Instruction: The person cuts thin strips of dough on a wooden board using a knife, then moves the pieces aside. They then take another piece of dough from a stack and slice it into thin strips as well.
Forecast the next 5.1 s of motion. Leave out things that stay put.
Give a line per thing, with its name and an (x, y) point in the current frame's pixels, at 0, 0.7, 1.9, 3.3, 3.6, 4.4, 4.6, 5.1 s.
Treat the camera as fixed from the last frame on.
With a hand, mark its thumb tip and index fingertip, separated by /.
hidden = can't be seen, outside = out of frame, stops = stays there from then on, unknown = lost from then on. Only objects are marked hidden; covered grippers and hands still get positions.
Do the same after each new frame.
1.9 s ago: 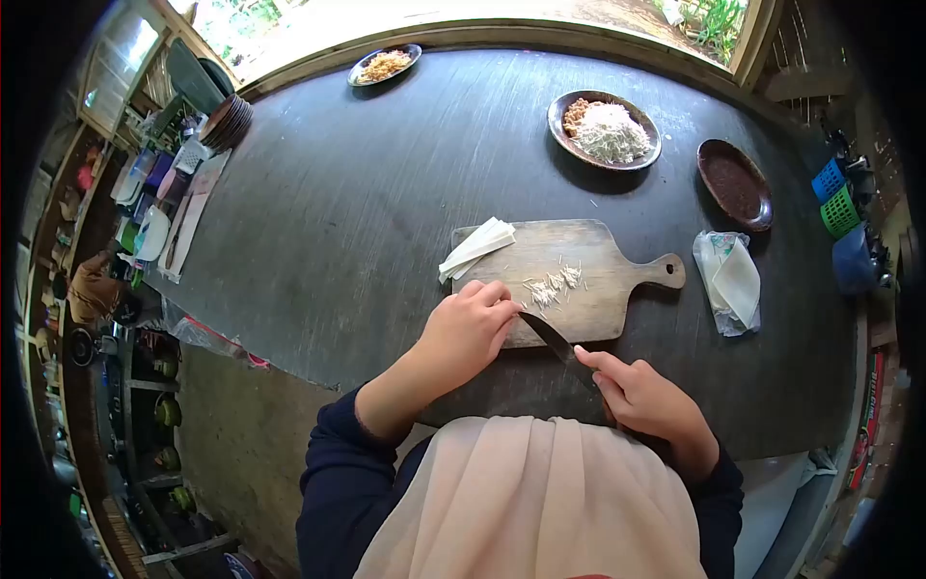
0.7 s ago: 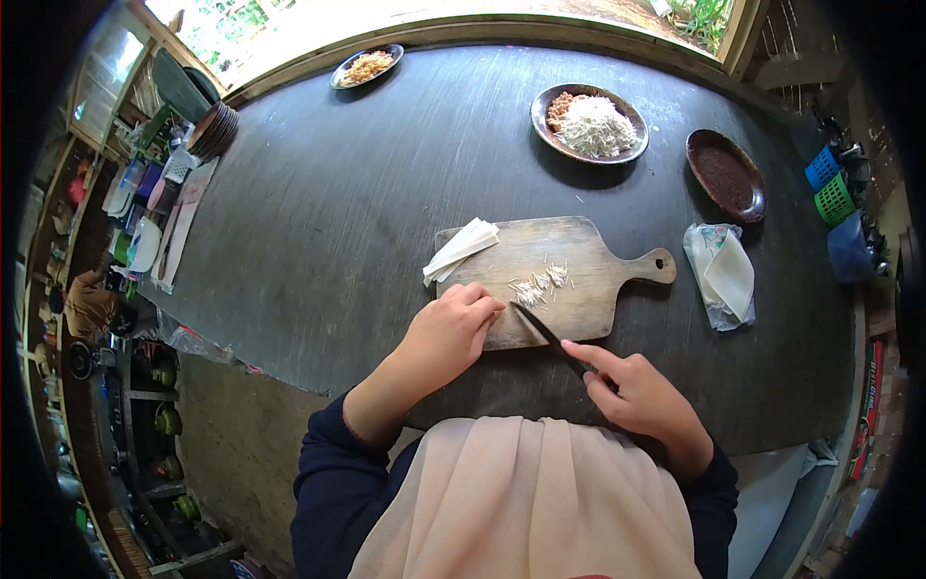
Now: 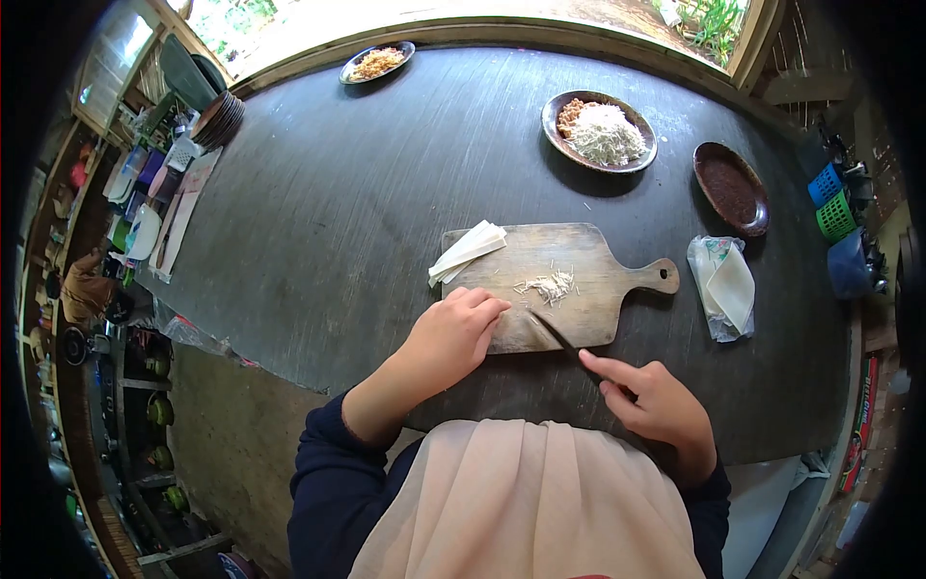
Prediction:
dark-bladed kitchen knife: (576, 355) (583, 350) (578, 336) (594, 318) (586, 328) (576, 337) (588, 332) (604, 329)
folded white dough strip: hidden hidden hidden hidden hidden (484, 247) (485, 247) (508, 282)
small pile of thin dough shreds: (550, 287) (550, 287) (552, 282) (564, 277) stops
left hand: (495, 322)/(505, 309) (494, 323)/(504, 307) (496, 326)/(505, 306) (474, 291)/(487, 257) (471, 273)/(468, 239) (467, 262)/(474, 236) (467, 262)/(474, 234) (495, 297)/(500, 284)
right hand: (605, 392)/(583, 355) (614, 392)/(593, 354) (600, 374)/(581, 338) (605, 358)/(593, 328) (604, 364)/(590, 334) (602, 370)/(587, 338) (613, 366)/(598, 333) (636, 356)/(619, 327)

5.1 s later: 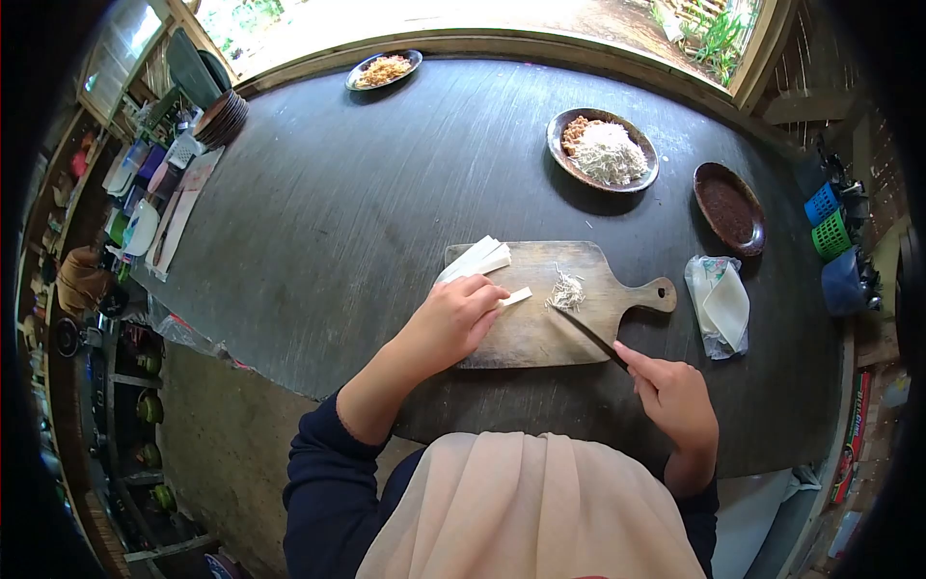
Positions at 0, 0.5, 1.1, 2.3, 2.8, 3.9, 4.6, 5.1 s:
dark-bladed kitchen knife: (603, 346) (589, 360) (596, 362) (597, 395) (620, 369) (600, 372) (592, 388) (598, 381)
right hand: (634, 373)/(618, 345) (629, 385)/(611, 361) (630, 391)/(612, 369) (638, 411)/(620, 397) (644, 389)/(630, 370) (626, 396)/(611, 376) (627, 408)/(610, 392) (635, 399)/(619, 382)

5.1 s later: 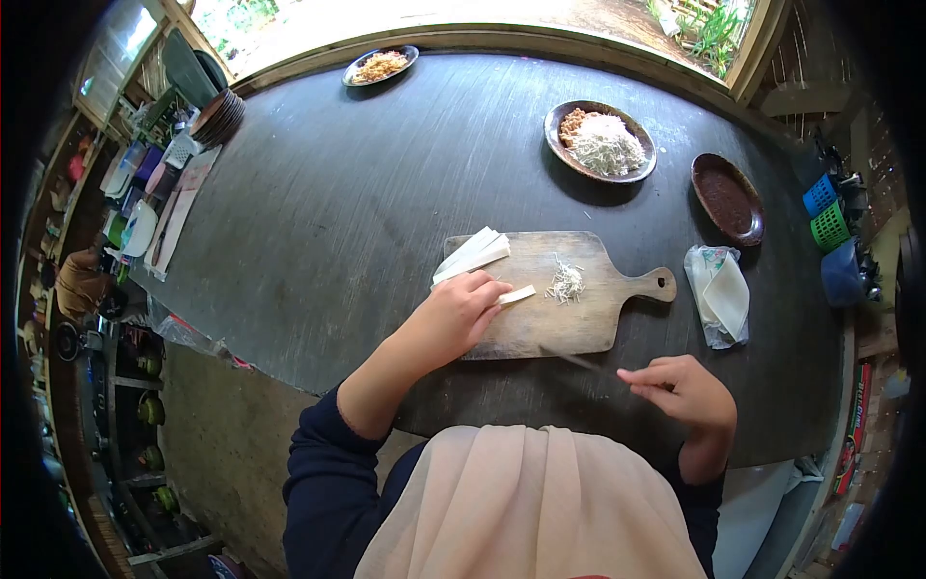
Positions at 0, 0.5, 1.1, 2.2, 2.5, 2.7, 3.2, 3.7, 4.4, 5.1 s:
dark-bladed kitchen knife: (599, 371) (585, 383) (574, 379) (555, 409) (579, 378) (590, 365) (605, 363) (603, 373) (610, 330) (593, 340)
right hand: (636, 389)/(621, 372) (627, 401)/(608, 386) (612, 396)/(593, 378) (599, 414)/(579, 400) (610, 395)/(593, 379) (617, 391)/(602, 372) (639, 377)/(629, 357) (628, 394)/(616, 376) (634, 349)/(630, 350) (623, 359)/(614, 358)

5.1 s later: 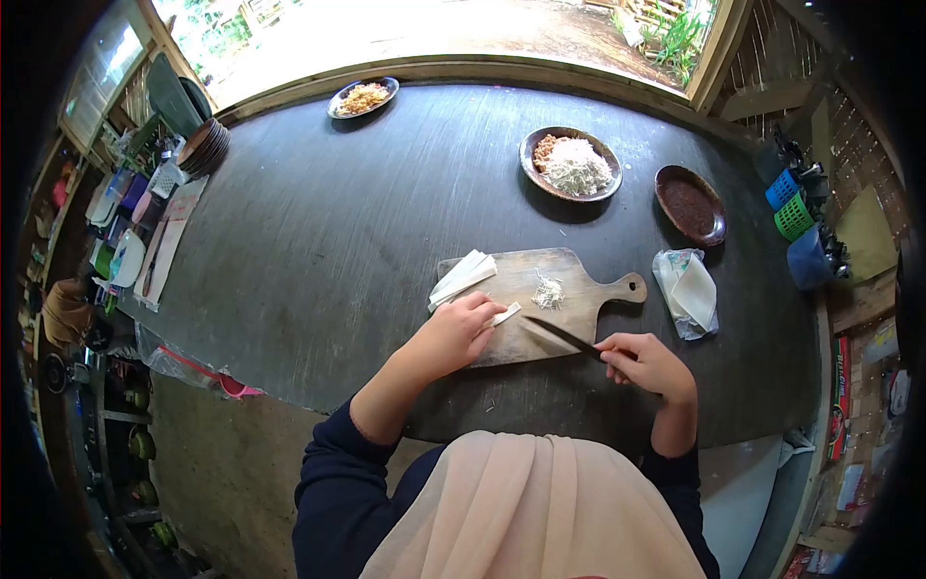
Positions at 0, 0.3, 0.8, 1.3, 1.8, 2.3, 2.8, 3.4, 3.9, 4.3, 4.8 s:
dark-bladed kitchen knife: (576, 342) (573, 339) (586, 317) (554, 320) (557, 335) stops
folded white dough strip: (503, 316) (504, 315) (509, 307) (522, 311) stops
left hand: (489, 330)/(502, 314) (489, 331)/(503, 314) (489, 333)/(509, 314) (502, 340)/(525, 322) (504, 343)/(530, 320) (512, 342)/(532, 319) (509, 345)/(533, 317) (500, 345)/(529, 316) stops
right hand: (604, 355)/(596, 355) (601, 355)/(586, 345) (608, 339)/(594, 312) (567, 347)/(557, 298) (580, 376)/(563, 334) (583, 383)/(567, 342) (583, 379)/(565, 341) stops

